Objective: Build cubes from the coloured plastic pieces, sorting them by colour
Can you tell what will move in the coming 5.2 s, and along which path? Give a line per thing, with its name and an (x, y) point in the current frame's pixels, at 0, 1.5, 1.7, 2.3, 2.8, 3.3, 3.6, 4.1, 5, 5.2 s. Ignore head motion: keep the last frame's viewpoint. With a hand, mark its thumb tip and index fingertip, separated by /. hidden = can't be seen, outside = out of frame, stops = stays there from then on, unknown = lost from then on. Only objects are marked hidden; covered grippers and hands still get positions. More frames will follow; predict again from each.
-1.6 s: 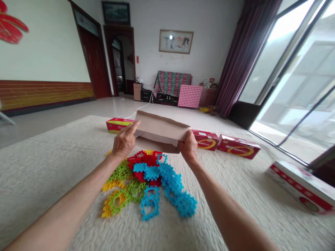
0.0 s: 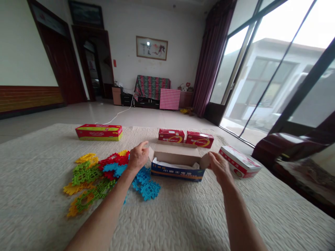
blue cardboard box: (177, 165) (176, 167) (176, 167) (175, 167) (175, 166) (175, 166) (177, 165) (178, 160) (146, 137) (126, 131)
left hand: (147, 148)/(148, 143) (153, 157)/(157, 150) (154, 156)/(157, 154) (155, 156)/(159, 154) (157, 157)/(158, 159) (159, 161)/(158, 159) (160, 168)/(160, 158) (160, 168)/(160, 158) (135, 143)/(140, 133) (119, 140)/(123, 132)
right hand: (208, 152)/(206, 154) (196, 162)/(198, 161) (195, 164)/(196, 161) (195, 165)/(195, 163) (193, 163)/(191, 160) (197, 160)/(196, 157) (199, 159)/(196, 157) (198, 159)/(197, 157) (177, 140)/(177, 136) (152, 139)/(154, 137)

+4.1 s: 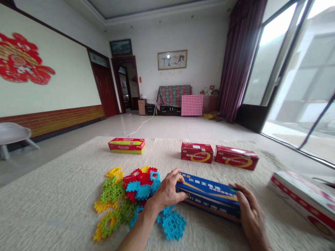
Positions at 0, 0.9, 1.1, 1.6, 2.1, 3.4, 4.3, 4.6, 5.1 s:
blue cardboard box: (208, 196) (176, 163) (155, 155) (163, 149) stops
red and lime-green cardboard box: (127, 145) (127, 145) (127, 145) (127, 145) (126, 146) (162, 163) (164, 181) (183, 189) (187, 193)
left hand: (184, 197)/(184, 183) (156, 163)/(161, 152) (141, 157)/(145, 148) (150, 150)/(153, 144) (130, 147)/(132, 144) (155, 166)/(160, 168) (160, 186)/(165, 188) (191, 198)/(196, 201) (168, 179)/(171, 171)
right hand: (238, 193)/(234, 187) (204, 164)/(204, 157) (174, 159)/(176, 154) (171, 165)/(171, 163) (169, 166)/(169, 164) (172, 181)/(191, 156) (176, 206)/(193, 181) (212, 201)/(218, 182) (206, 214)/(209, 183)

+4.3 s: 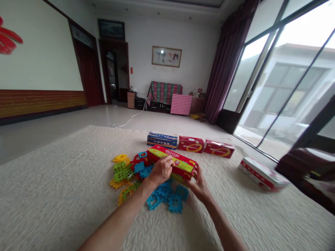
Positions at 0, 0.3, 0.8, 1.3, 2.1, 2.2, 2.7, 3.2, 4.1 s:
red and lime-green cardboard box: (172, 162) (187, 168) (192, 170) (190, 171) (191, 171) (191, 171) (192, 173) (191, 171) (193, 168)
left hand: (170, 166)/(174, 167) (194, 173)/(196, 175) (175, 161)/(177, 156) (172, 172)/(175, 155) (167, 169)/(173, 152) (165, 168)/(174, 152) (167, 163)/(175, 154) (171, 156)/(164, 142) (167, 151)/(163, 157)
right hand: (184, 178)/(194, 162) (208, 174)/(211, 163) (204, 182)/(205, 164) (206, 185)/(200, 166) (208, 183)/(200, 166) (208, 183)/(199, 166) (210, 175)/(204, 173) (212, 161)/(214, 158) (219, 162)/(219, 167)

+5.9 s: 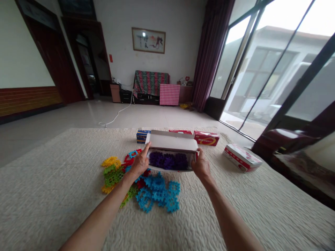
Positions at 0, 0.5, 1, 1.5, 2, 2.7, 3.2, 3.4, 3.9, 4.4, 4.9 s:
red and lime-green cardboard box: (171, 151) (153, 145) (143, 137) (150, 140) (194, 157) (199, 160) (197, 166) (197, 167) (190, 161) stops
left hand: (146, 157)/(150, 142) (125, 151)/(129, 139) (117, 145)/(117, 133) (127, 144)/(131, 132) (169, 157)/(173, 143) (177, 155)/(176, 151) (175, 154)/(172, 151) (176, 153)/(175, 153) (165, 147)/(168, 150) (170, 149)/(169, 148) (171, 151)/(169, 150)
right hand: (195, 161)/(198, 150) (174, 153)/(179, 144) (165, 145)/(169, 136) (169, 148)/(173, 140) (217, 166)/(221, 158) (220, 166)/(226, 160) (226, 161)/(224, 162) (225, 161)/(219, 162) (222, 157)/(212, 155) (215, 157)/(211, 157) (216, 158)/(211, 155)

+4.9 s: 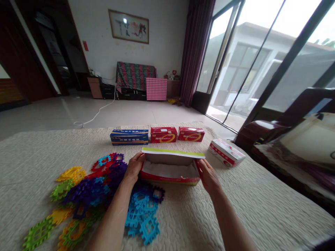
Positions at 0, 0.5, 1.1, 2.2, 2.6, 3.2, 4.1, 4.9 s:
red and lime-green cardboard box: (171, 167) (171, 166) (172, 171) (173, 171) (174, 171) (174, 171) (173, 163) (66, 140)
left hand: (148, 154)/(147, 152) (148, 155)/(147, 152) (148, 156)/(147, 152) (146, 171)/(150, 152) (149, 167)/(152, 153) (149, 167)/(153, 161) (148, 170)/(150, 150) (40, 147)/(33, 140)
right hand: (199, 158)/(195, 155) (199, 159)/(195, 156) (205, 165)/(199, 162) (198, 172)/(196, 163) (199, 168)/(196, 161) (197, 173)/(196, 166) (195, 167)/(198, 154) (149, 158)/(151, 155)

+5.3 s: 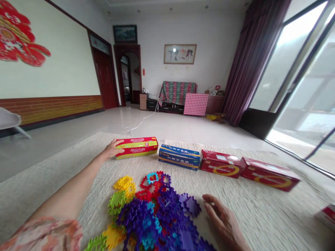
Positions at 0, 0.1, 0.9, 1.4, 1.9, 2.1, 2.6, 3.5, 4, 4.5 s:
pile of coloured plastic pieces: (152, 216) (152, 216) (152, 216) (152, 216) (147, 234) (146, 230) (133, 224) (49, 214) (38, 230) (38, 230)
left hand: (122, 150)/(122, 142) (122, 149)/(123, 143) (153, 165)/(156, 155) outside outside outside (174, 235)/(176, 221) (94, 196)/(99, 190) (166, 180)/(164, 172) unknown
right hand: (206, 204)/(203, 198) (204, 205)/(202, 199) (210, 200)/(205, 199) (240, 243)/(226, 231) (219, 247)/(208, 239) (210, 247)/(200, 238) (208, 248)/(201, 238) (207, 245)/(202, 234) (210, 244)/(203, 239) (209, 243)/(204, 237)

